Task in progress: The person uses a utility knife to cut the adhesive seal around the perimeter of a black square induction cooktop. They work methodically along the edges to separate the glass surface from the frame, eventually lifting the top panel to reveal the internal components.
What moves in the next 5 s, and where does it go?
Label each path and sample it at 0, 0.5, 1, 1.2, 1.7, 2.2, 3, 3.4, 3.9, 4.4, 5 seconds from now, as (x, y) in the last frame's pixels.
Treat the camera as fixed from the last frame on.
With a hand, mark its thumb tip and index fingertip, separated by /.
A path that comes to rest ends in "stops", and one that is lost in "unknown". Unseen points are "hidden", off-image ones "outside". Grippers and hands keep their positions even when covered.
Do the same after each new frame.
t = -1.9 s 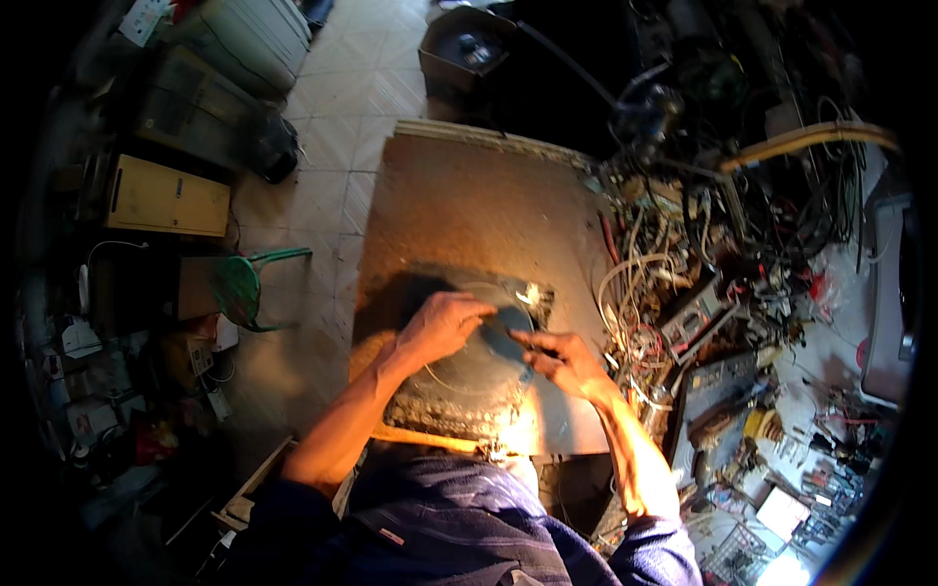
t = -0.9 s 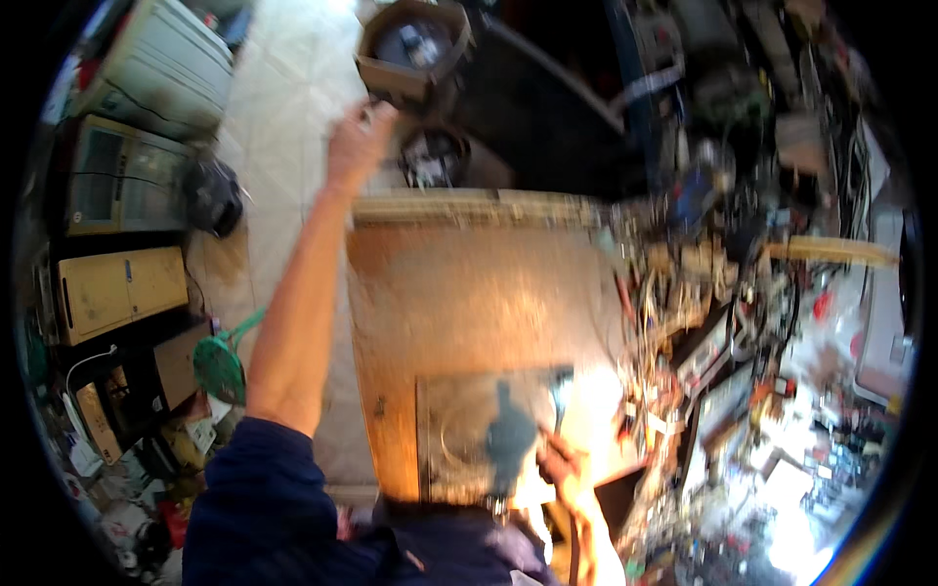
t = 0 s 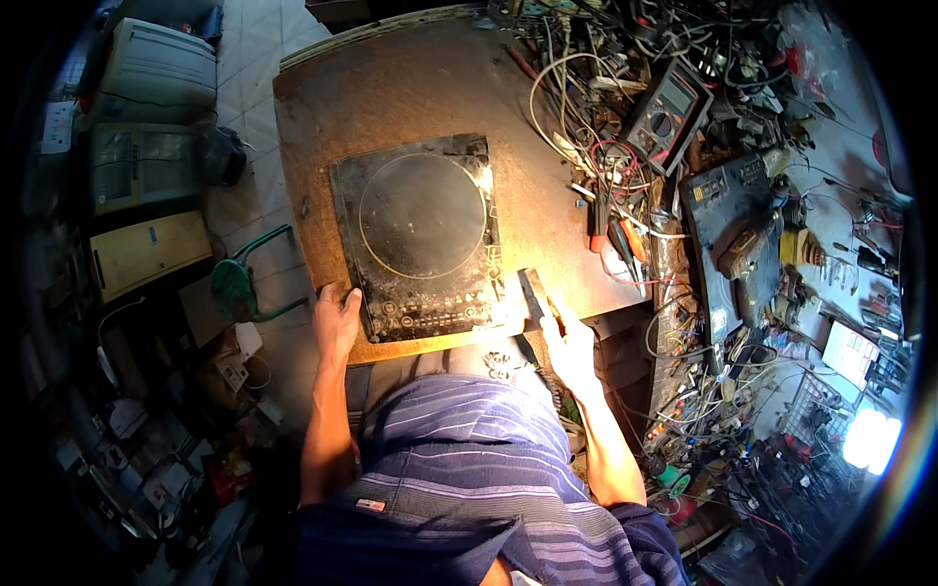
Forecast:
utility knife: (539, 297) (519, 329) (509, 315) (506, 309) (511, 313) (496, 304) (460, 261) (473, 270) (465, 253) (479, 282) (493, 273)
left hand: (356, 291)/(338, 282) (374, 298)/(340, 264) (396, 322)/(358, 254) (397, 321)/(359, 254) (393, 316)/(357, 254) (377, 176)/(350, 146) (374, 176)/(353, 151) stops
right hand: (546, 319)/(551, 298) (536, 352)/(526, 327) (517, 337)/(521, 316) (513, 334)/(515, 314) (519, 350)/(515, 317) (506, 340)/(501, 306) (474, 283)/(473, 259) (485, 297)/(479, 267) (472, 276)/(475, 258) (496, 305)/(483, 275) (510, 309)/(499, 271)

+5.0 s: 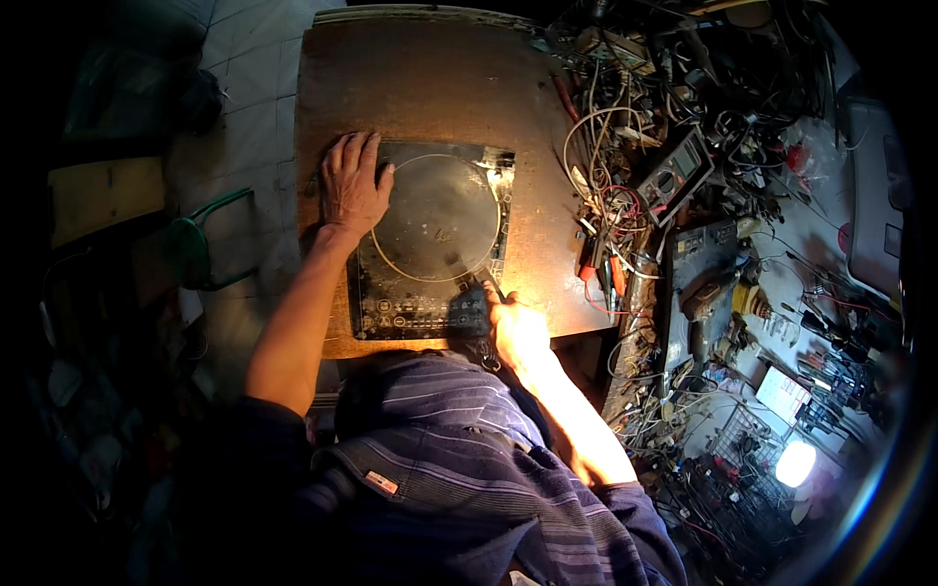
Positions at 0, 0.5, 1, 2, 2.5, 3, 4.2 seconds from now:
utility knife: (490, 284) (486, 275) (500, 277) (476, 247) (509, 280) (454, 287) (427, 279)
right hand: (501, 321)/(495, 283) (490, 302)/(493, 278) (503, 304)/(499, 271) (470, 270)/(483, 257) (527, 303)/(504, 275) (475, 305)/(458, 278) (440, 293)/(434, 268)

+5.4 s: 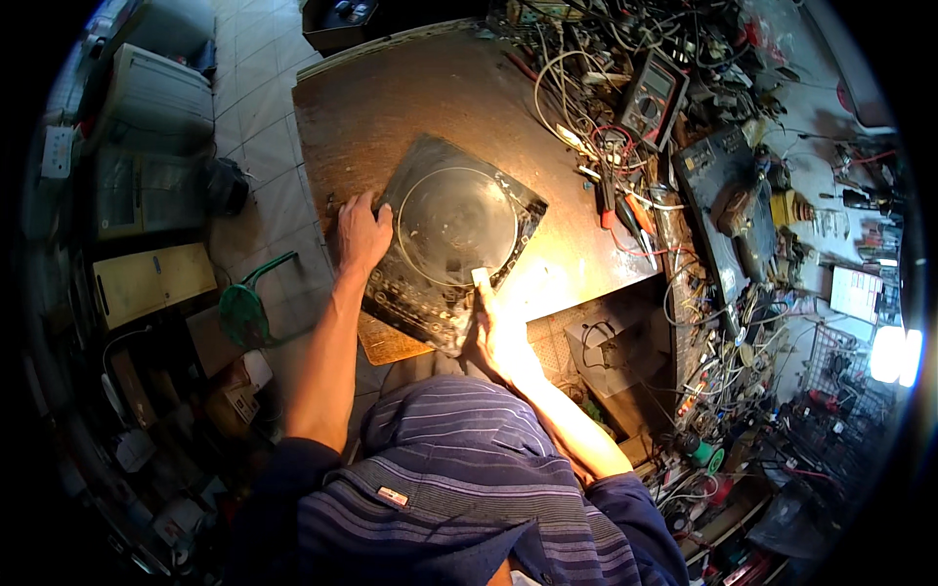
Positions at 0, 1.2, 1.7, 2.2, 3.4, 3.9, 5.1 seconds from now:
utility knife: (482, 284) (519, 273) (481, 262) (466, 264) (535, 258) (535, 252) (503, 193)
left hand: (385, 206)/(367, 191) (414, 272)/(378, 250) (413, 271)/(379, 248) (417, 269)/(380, 248) (419, 268)/(381, 247) (407, 258)/(375, 239) (428, 176)/(408, 162)
right hand: (489, 322)/(486, 282) (523, 291)/(531, 286) (489, 276)/(505, 276) (482, 278)/(470, 262) (558, 285)/(534, 254) (553, 276)/(535, 249) (523, 221)/(505, 199)

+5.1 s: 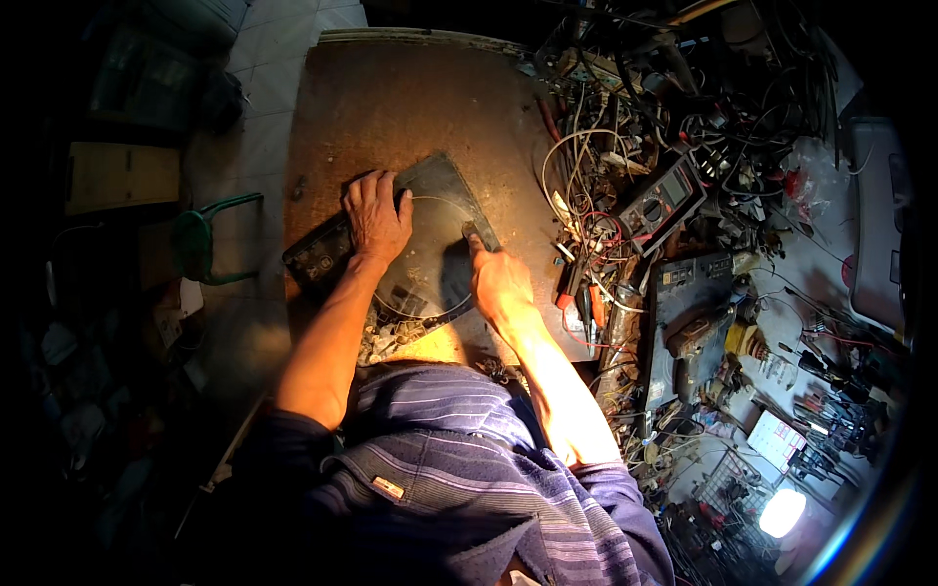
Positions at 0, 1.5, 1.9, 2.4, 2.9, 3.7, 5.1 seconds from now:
utility knife: (473, 236) (495, 239) (465, 180) (505, 205) (518, 301) (477, 215) (520, 295)
right hand: (482, 272)/(474, 241) (503, 262)/(499, 257) (472, 201)/(473, 206) (523, 234)/(508, 206) (532, 330)/(520, 298) (482, 235)/(478, 228) (536, 326)/(523, 292)

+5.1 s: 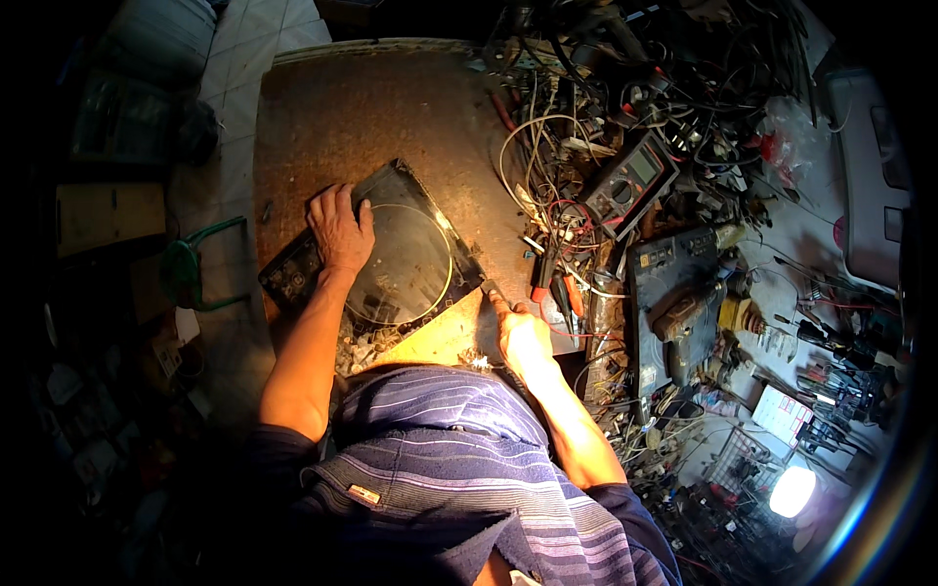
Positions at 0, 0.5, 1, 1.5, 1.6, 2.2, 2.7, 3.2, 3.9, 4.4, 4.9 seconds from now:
utility knife: (494, 293) (470, 261) (471, 266) (466, 254) (438, 219) (416, 187) (406, 181) (447, 183) (466, 258) (441, 308) (491, 309)
left hand: (362, 204)/(348, 185) (364, 206)/(351, 187) (370, 208)/(357, 188) (369, 208)/(357, 188) (371, 209)/(359, 190) (372, 209)/(360, 188) (373, 208)/(360, 188) (329, 248)/(312, 230) (285, 243)/(271, 234) (348, 167)/(340, 143) (349, 188)/(330, 162)
right hand: (513, 323)/(497, 290) (483, 288)/(469, 262) (473, 286)/(476, 284) (481, 273)/(462, 248) (458, 240)/(442, 217) (431, 208)/(420, 196) (418, 199)/(410, 191) (467, 205)/(450, 168) (471, 288)/(471, 251) (446, 339)/(446, 303) (498, 332)/(495, 306)

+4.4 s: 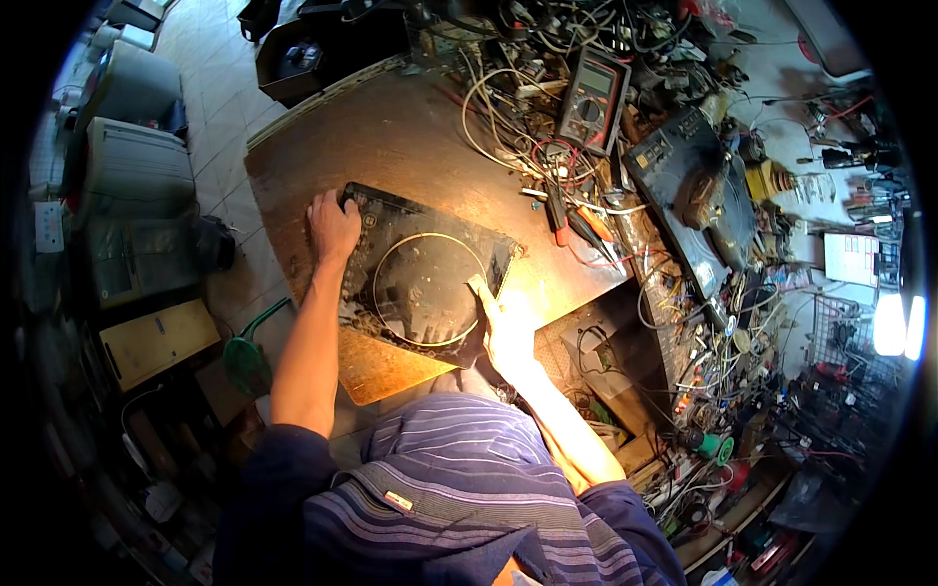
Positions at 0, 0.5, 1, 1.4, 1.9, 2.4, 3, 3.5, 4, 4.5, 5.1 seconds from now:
utility knife: (479, 289) (526, 271) (528, 266) (527, 262) (515, 252) (513, 248) (471, 228) (492, 233) (433, 210) (368, 185) (533, 257)
left hand: (348, 203)/(333, 187) (357, 220)/(332, 206) (357, 220)/(332, 205) (357, 220)/(335, 206) (364, 214)/(340, 202) (367, 211)/(343, 202) (368, 213)/(347, 202) (360, 213)/(348, 200) stops
right hand: (496, 316)/(480, 281) (542, 291)/(529, 268) (548, 286)/(532, 264) (549, 280)/(534, 262) (529, 265)/(521, 251) (516, 257)/(516, 251) (480, 237)/(488, 236) (510, 238)/(487, 225) (446, 217)/(449, 214) (391, 197)/(376, 184) (558, 277)/(532, 254)

